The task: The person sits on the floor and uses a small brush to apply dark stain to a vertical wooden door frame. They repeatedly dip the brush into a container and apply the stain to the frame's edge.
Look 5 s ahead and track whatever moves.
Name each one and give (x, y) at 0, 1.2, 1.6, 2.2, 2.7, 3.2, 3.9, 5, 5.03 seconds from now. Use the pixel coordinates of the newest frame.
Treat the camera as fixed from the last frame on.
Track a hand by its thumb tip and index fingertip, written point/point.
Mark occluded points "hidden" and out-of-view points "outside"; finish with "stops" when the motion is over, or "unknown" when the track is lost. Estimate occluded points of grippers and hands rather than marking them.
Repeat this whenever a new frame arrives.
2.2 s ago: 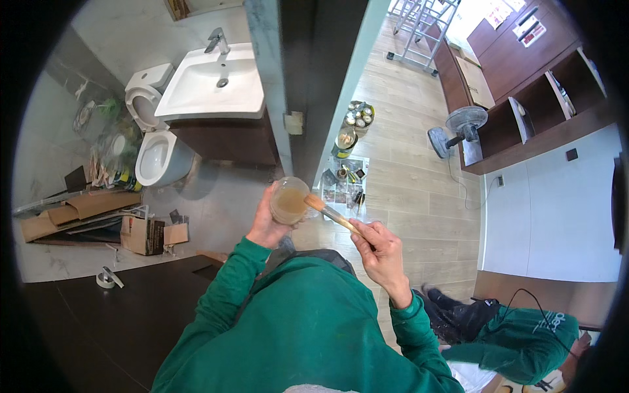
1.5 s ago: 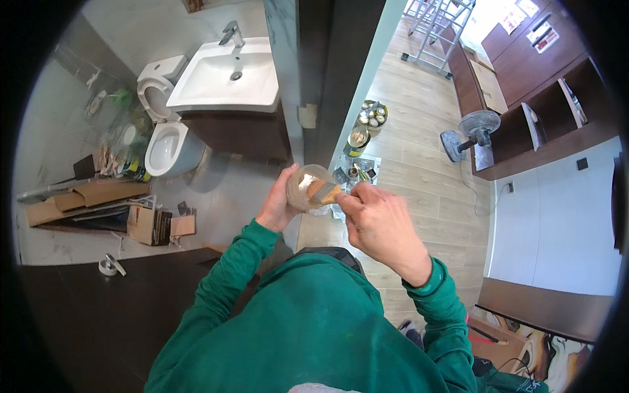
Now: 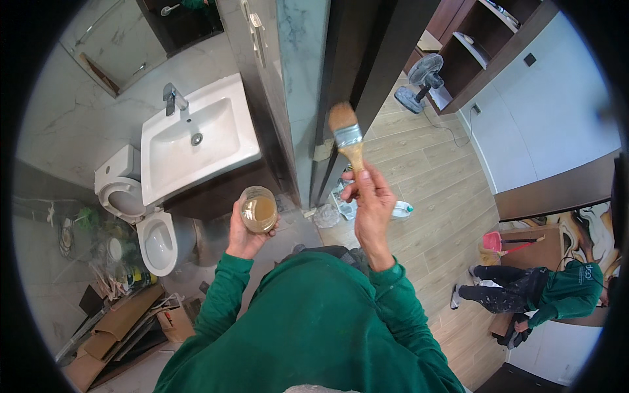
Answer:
clear plastic cup of amber liquid: (258, 209) (384, 212) (362, 207) (356, 202) (348, 193) (350, 187) stops
wide wooden-handled paintbrush: (351, 145) (387, 200) (368, 197) (359, 194) (367, 191) (355, 190) (350, 189) hidden hidden
sandpaper sheet with tan backing: hidden (333, 179) (333, 179) (333, 179) (333, 179) (333, 179) (332, 175) (359, 193) (357, 193)
left hand: (237, 197)/(268, 201) (358, 206)/(371, 211) (347, 203)/(352, 206) (356, 212)/(349, 197) (347, 203)/(340, 193) (349, 196)/(343, 186) (334, 180)/(325, 183) (351, 207)/(345, 199) (352, 207)/(346, 200)
right hand: (366, 172)/(359, 159) (367, 238)/(383, 215) (352, 225)/(365, 209) (349, 215)/(358, 200) (369, 201)/(368, 196) (357, 200)/(355, 198) (352, 200)/(355, 194) (366, 194)/(364, 197) (366, 195)/(364, 198)

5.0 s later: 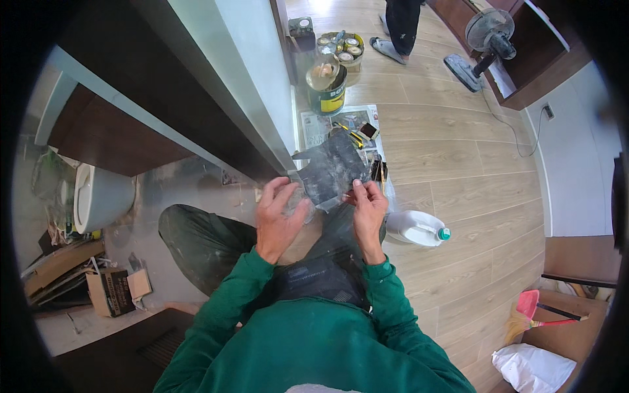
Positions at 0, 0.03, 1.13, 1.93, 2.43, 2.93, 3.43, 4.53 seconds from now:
sandpaper sheet with tan backing: (330, 170) (331, 171) (328, 184) (306, 187) (308, 184) (305, 184) (309, 184) (313, 187)
small brush with stained yellow handle: (381, 173) (381, 173) (381, 173) (383, 175) (390, 178) (391, 171) (396, 175) (385, 194)
left hand: (306, 200)/(294, 177) (307, 202)/(295, 180) (303, 169)/(310, 162) (285, 178)/(290, 185) (285, 176)/(293, 180) (285, 178)/(291, 184) (291, 174)/(288, 188) (295, 175)/(302, 180)
right hand: (356, 179)/(350, 186) (356, 182)/(351, 188) (349, 182)/(358, 163) (382, 184)/(386, 186) (389, 185)/(391, 186) (395, 180)/(397, 179) (398, 181)/(396, 182) (391, 199)/(387, 203)

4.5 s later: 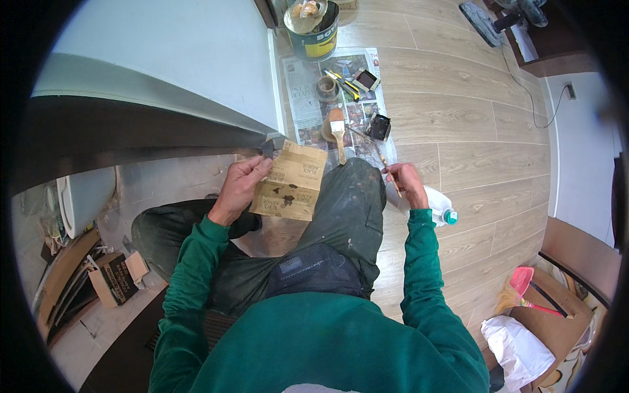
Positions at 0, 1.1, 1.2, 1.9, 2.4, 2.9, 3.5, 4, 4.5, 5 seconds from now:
sandpaper sheet with tan backing: (290, 181) (291, 176) (294, 174) (305, 186) (300, 181) (292, 186) (293, 192) stops
small brush with stained yellow handle: (383, 162) (392, 148) (398, 154) (345, 201) (366, 201) (388, 141) (367, 133) stops
thin brown-handled artist brush: (361, 135) (361, 135) (361, 135) (361, 135) (361, 135) (361, 135) (353, 121) (349, 114) (399, 114) (378, 117)
left hand: (268, 160)/(279, 163) (268, 155)/(281, 158) (271, 154)/(284, 155) (289, 156)/(297, 166) (280, 155)/(292, 159) (267, 162)/(281, 163) (268, 168)/(280, 174) (268, 170)/(281, 171) stops
right hand: (391, 168)/(385, 173) (395, 152)/(395, 157) (402, 160)/(399, 162) (384, 224)/(383, 204) (397, 219)/(397, 204) (387, 153)/(390, 155) (365, 136)/(368, 136) (356, 128)/(357, 129) (397, 131)/(399, 136) (381, 131)/(383, 134)

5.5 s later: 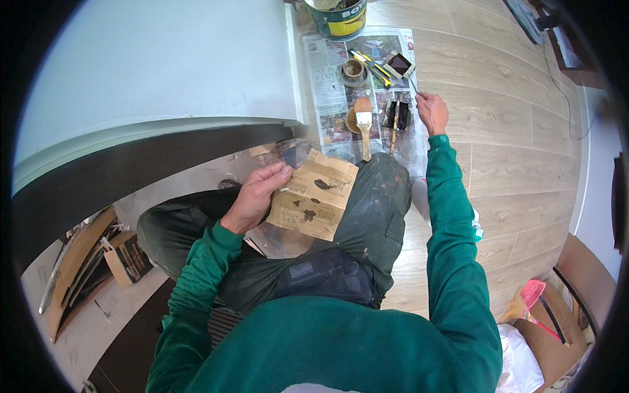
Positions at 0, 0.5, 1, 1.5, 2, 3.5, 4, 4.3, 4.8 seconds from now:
sandpaper sheet with tan backing: (313, 195) (311, 195) (314, 194) (310, 201) (306, 272) (277, 286) (244, 266) (201, 255) (154, 264)
thin brown-handled artist brush: (415, 88) (409, 77) (415, 76) (439, 140) (375, 269) (318, 311) (301, 297) (222, 377) outside
left hand: (287, 166)/(302, 170) (286, 168)/(303, 172) (287, 166)/(303, 168) (264, 181)/(287, 173) (264, 270)/(273, 236) (232, 274)/(246, 250) (206, 255)/(221, 234) (178, 262)/(179, 237) (143, 271)/(139, 253)
right hand: (418, 96)/(418, 95) (414, 79)/(417, 80) (421, 82)/(422, 82) (452, 162)/(440, 148) (432, 287)/(417, 281) (380, 338)/(360, 330) (348, 328)/(334, 321) outside/(253, 390) outside

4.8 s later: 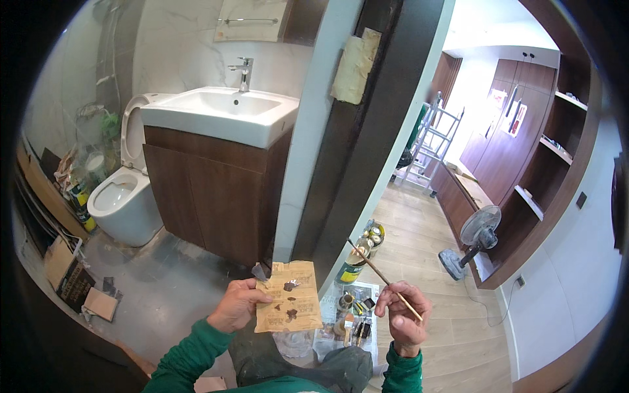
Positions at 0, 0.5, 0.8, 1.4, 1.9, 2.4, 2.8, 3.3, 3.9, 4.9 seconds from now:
sandpaper sheet with tan backing: (288, 297) (285, 296) (287, 305) (302, 312) (307, 313) (309, 314) (310, 316) (324, 324) (324, 326) (318, 323)
thin brown-handled artist brush: (385, 280) (370, 281) (362, 300) (357, 309) (359, 313) (364, 315) (358, 324) (383, 323) (384, 331) (386, 333)
left hand: (268, 297)/(272, 289) (263, 293)/(275, 283) (268, 298)/(279, 289) (286, 308)/(295, 299) (291, 310)/(300, 301) (293, 310)/(302, 302) (295, 312)/(304, 304) (308, 314)/(317, 308) (308, 317)/(318, 310) (302, 315)/(311, 309)
right hand: (399, 313)/(395, 285) (390, 286)/(378, 278) (384, 302)/(374, 295) (364, 315)/(358, 308) (365, 321)/(359, 315) (368, 323)/(361, 317) (369, 330)/(361, 324) (407, 330)/(398, 325) (407, 339)/(399, 334) (406, 333)/(398, 329)

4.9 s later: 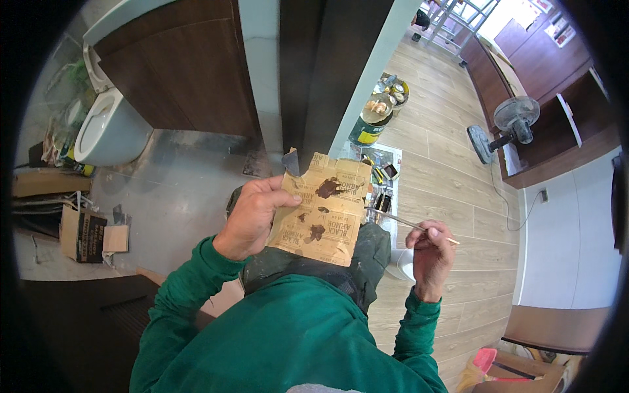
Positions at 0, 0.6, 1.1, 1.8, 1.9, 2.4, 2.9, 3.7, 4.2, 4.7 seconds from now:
sandpaper sheet with tan backing: (320, 208) (326, 211) (328, 212) (329, 218) (329, 209) (325, 208) (322, 207) (287, 197) (269, 209) (266, 215)
thin brown-handled artist brush: (411, 225) (396, 225) (398, 226) (397, 239) (399, 228) (388, 233) (393, 225) hidden hidden hidden
left hand: (297, 197)/(311, 188) (305, 199)/(320, 190) (308, 200)/(321, 193) (310, 204)/(322, 199) (309, 198)/(320, 195) (304, 198)/(315, 193) (302, 196)/(311, 193) (262, 192)/(273, 185) (247, 206)/(255, 198) (243, 215)/(252, 205)
right hand: (436, 231)/(426, 221) (408, 231)/(401, 221) (402, 234)/(398, 223) (404, 242)/(400, 233) (406, 235)/(401, 225) (398, 237)/(393, 230) (395, 234)/(391, 224) unknown

